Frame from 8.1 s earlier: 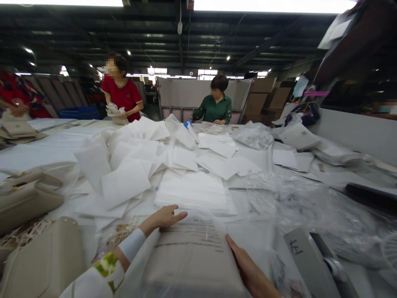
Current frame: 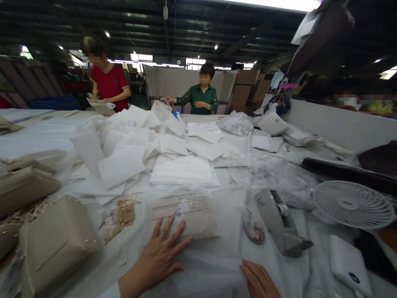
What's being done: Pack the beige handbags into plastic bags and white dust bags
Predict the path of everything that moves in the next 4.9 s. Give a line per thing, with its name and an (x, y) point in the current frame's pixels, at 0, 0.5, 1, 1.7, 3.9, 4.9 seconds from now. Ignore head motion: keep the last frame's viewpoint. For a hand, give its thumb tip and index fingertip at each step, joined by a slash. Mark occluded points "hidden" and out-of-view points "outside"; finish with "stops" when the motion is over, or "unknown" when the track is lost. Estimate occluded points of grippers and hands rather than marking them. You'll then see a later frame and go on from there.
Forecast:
clear plastic bag with printed text: (185, 225) (187, 229) (180, 228) (178, 230) (183, 221) (183, 221)
left hand: (179, 269)/(192, 241) (176, 275)/(190, 246) (162, 278)/(155, 244) unknown

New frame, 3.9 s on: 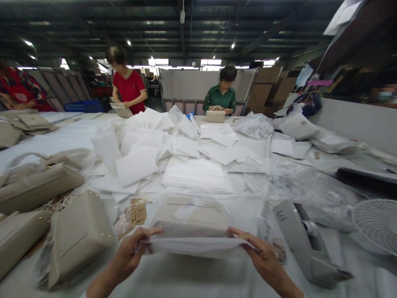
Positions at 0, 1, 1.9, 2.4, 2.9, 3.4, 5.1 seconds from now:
beige handbag: (191, 220) (192, 229) (189, 226) (188, 228) (186, 228) (190, 226) (186, 228)
clear plastic bag with printed text: (192, 227) (192, 226) (189, 224) (185, 227) (183, 227) (190, 224) (187, 227)
right hand: (240, 241)/(231, 237) (223, 221)/(228, 239) (221, 256)/(210, 244) (207, 236)/(196, 224) (205, 238)/(194, 225) (219, 235)/(211, 219) (353, 297)/outside

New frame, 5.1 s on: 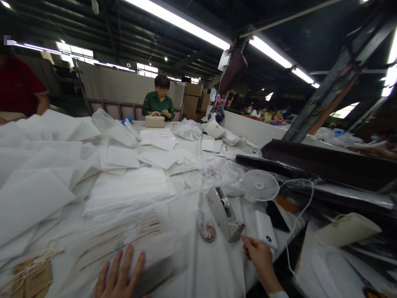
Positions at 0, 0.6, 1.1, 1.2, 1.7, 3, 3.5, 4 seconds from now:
piece of clear tape: (242, 233) (180, 240) (152, 237) (153, 236) (143, 238) (153, 237) stops
piece of clear tape: hidden hidden hidden hidden hidden (235, 218) (243, 234) hidden
left hand: (142, 280)/(145, 253) (142, 287)/(149, 250) (145, 287)/(148, 249) (148, 288)/(148, 249) (144, 287)/(142, 251) unknown
right hand: (243, 235)/(242, 241) (179, 235)/(181, 241) (156, 233)/(156, 230) (156, 229)/(156, 220) (139, 252)/(130, 240) (237, 215)/(235, 220) (242, 237)/(243, 239) unknown

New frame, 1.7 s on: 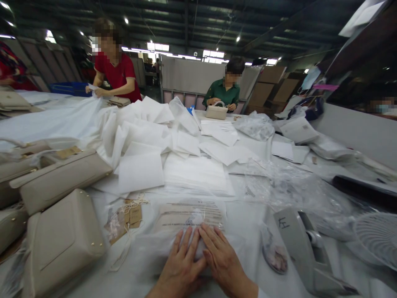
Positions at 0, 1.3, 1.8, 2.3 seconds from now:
piece of clear tape: (212, 236) (219, 240) stops
piece of clear tape: hidden (345, 285) outside hidden
right hand: (206, 248)/(198, 231) (354, 285)/(342, 286) outside unknown

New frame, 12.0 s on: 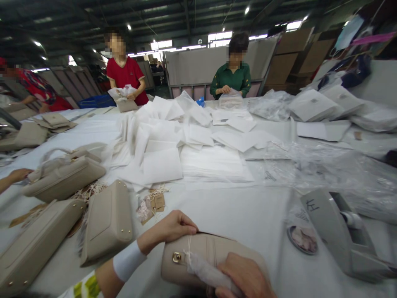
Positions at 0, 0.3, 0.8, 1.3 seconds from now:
left hand: (198, 233)/(200, 233) (200, 266)/(205, 235) (194, 256)/(195, 258) (193, 248)/(195, 234)

